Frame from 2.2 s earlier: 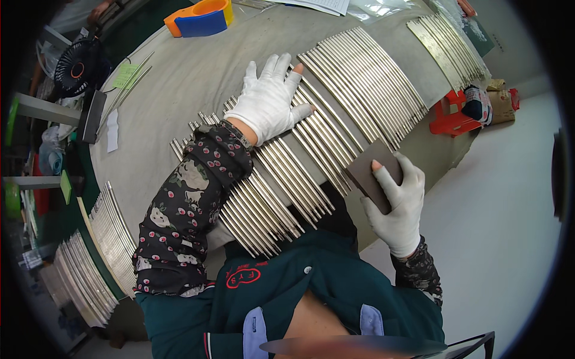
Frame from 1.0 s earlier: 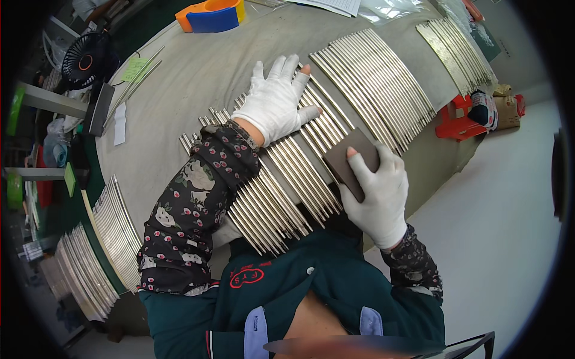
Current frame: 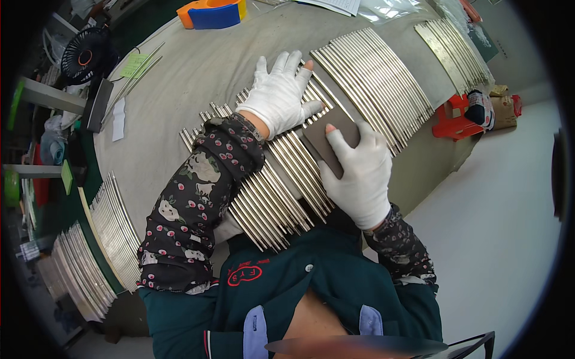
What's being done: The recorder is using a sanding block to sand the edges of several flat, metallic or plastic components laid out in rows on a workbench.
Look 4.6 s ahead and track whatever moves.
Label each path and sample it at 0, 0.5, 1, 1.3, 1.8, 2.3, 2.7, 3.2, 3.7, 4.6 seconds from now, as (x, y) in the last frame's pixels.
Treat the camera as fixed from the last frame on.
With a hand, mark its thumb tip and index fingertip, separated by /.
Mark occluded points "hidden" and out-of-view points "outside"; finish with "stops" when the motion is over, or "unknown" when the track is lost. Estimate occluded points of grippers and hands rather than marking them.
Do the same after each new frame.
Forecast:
brown sanding block: (332, 139) (351, 167) (400, 181) (394, 190) (399, 185) (416, 181) (407, 159) (397, 146) (401, 188) (397, 183)
large row of shiny metal rods: hidden hidden (309, 138) (316, 134) (320, 134) (313, 141) (323, 133) (325, 128) (325, 129) (315, 133)
right hand: (327, 163)/(331, 128) (345, 188)/(348, 156) (391, 203)/(403, 171) (387, 212)/(397, 183) (390, 208)/(402, 179) (408, 199)/(422, 171) (398, 179)/(410, 151) (390, 166)/(397, 137) (397, 204)/(405, 175) (390, 206)/(400, 176)

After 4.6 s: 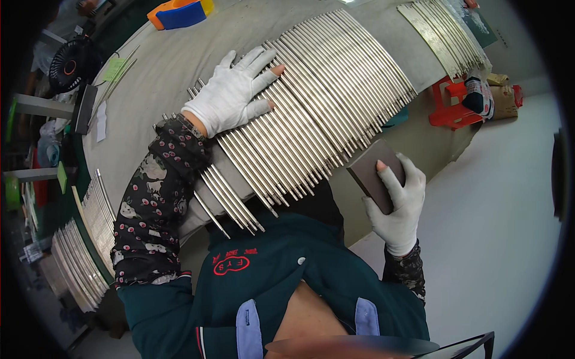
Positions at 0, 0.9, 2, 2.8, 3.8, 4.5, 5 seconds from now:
brown sanding block: (377, 173) (358, 183) (363, 206) (332, 204) (311, 193) (334, 200) (333, 192)
large row of shiny metal rods: (287, 121) (279, 126) (277, 126) (276, 124) (266, 129) stops
left hand: (274, 106)/(281, 66) (264, 131)/(277, 89) (271, 138)/(282, 86) (223, 107)/(229, 61) (233, 168)/(240, 118) (234, 170)/(241, 117) (245, 167)/(253, 110)
right hand: (371, 198)/(379, 165) (352, 209)/(359, 176) (353, 228)/(361, 198) (327, 231)/(333, 199) (309, 219)/(305, 185) (328, 229)/(325, 195) (326, 218)/(330, 185)

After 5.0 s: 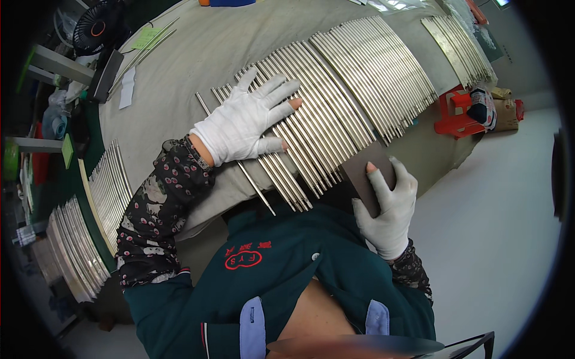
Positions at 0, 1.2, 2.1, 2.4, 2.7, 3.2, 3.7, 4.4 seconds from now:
brown sanding block: (369, 175) (358, 189) (311, 203) (359, 181) (340, 203) (330, 191) (389, 157) (317, 201)
large row of shiny metal rods: (313, 112) (309, 114) (316, 107) (320, 110) (323, 107) hidden hidden (329, 100)
left hand: (288, 146)/(300, 93) (253, 174)/(272, 107) (245, 103)/(237, 63) (280, 126)/(286, 86) (287, 119)/(294, 80) unknown
right hand: (359, 202)/(370, 167) (359, 212)/(357, 185) (323, 209)/(304, 216) (362, 198)/(365, 185) (349, 214)/(343, 207) (341, 195)/(325, 195) (371, 179)/(386, 148) (336, 206)/(344, 171)

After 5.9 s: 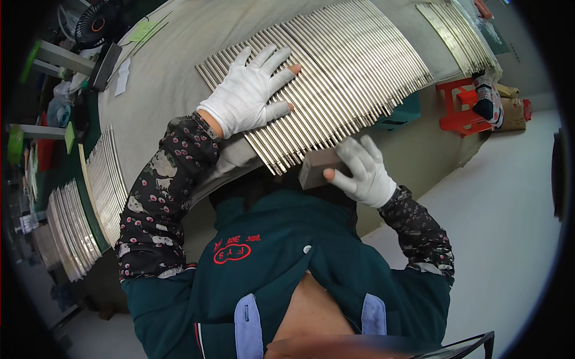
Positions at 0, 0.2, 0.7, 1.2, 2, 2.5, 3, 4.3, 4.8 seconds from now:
brown sanding block: (323, 168) (314, 176) (317, 182) (310, 182) (351, 152) (424, 122) (413, 114) (436, 97) (455, 94)
large row of shiny metal rods: (313, 83) (311, 81) (315, 83) (313, 83) (315, 81) (319, 79) (323, 82) (327, 76) (333, 77)
left hand: (291, 109)/(297, 65) (295, 106)/(298, 61) (301, 106)/(303, 62) (296, 107)/(300, 63) (291, 109)/(293, 66) (303, 99)/(302, 55) (389, 78)/(397, 53) (402, 73)/(402, 46) (404, 75)/(405, 48)
right hand: (336, 174)/(322, 170) (330, 179)/(315, 184) (326, 194)/(311, 191) (323, 188)/(310, 185) (370, 156)/(389, 124) (408, 135)/(431, 115) (403, 135)/(421, 107) (428, 113)/(443, 89) (450, 104)/(462, 88)

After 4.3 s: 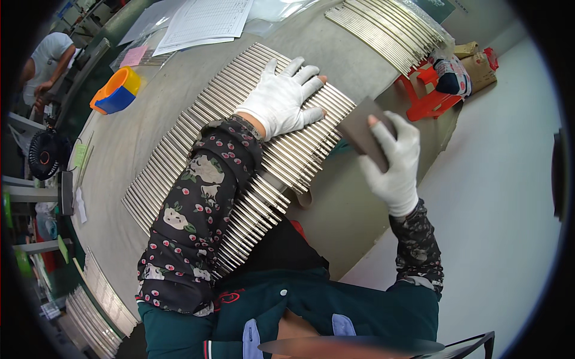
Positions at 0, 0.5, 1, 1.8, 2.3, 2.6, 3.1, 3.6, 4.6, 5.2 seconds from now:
brown sanding block: (367, 133) (399, 106) (346, 152) (391, 136) (389, 134) (367, 144) (387, 121) (382, 121) (371, 127) (360, 136)
single shiny metal rod: hidden hidden hidden (283, 86) (290, 91) stops
left hand: (324, 113)/(318, 75) (325, 116)/(321, 77) (320, 114)/(317, 78) (320, 124)/(319, 114) (325, 128)/(322, 121) (331, 125)/(329, 120) (329, 122)/(323, 118) stops
right hand: (364, 154)/(373, 120) (397, 121)/(406, 95) (352, 178)/(344, 146) (388, 160)/(397, 126) (386, 158)/(395, 123) (365, 171)/(372, 132) (379, 143)/(387, 110) (382, 138)/(389, 105) (370, 150)/(373, 113) (362, 162)/(360, 130)

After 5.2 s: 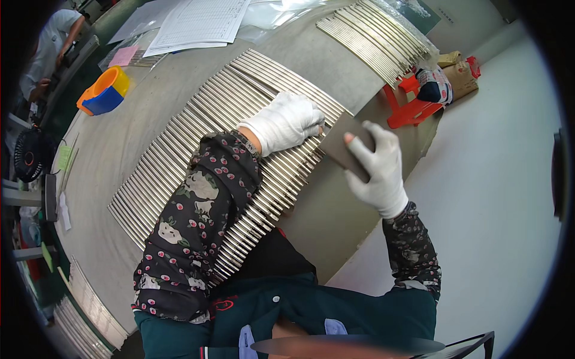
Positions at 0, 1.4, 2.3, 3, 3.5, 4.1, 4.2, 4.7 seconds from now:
brown sanding block: (348, 144) (381, 149) (320, 57) (291, 79) (269, 101) (302, 74) (257, 100) (257, 100)
large row of shiny metal rods: (232, 157) (236, 156) (217, 164) (204, 196) (199, 197) (204, 196) (202, 197) (190, 208)
left hand: (321, 132)/(312, 128) (327, 120)/(323, 88) (283, 257)/(290, 201) (216, 310)/(201, 268) (219, 304)/(207, 264) (219, 303)/(210, 270) (217, 303)/(207, 269) (209, 306)/(187, 275)
right hand: (349, 169)/(348, 139) (374, 169)/(385, 142) (340, 57)/(330, 51) (318, 64)/(306, 65) (304, 87)/(297, 80) (315, 74)/(327, 43) (284, 112)/(282, 65) (230, 256)/(194, 208)

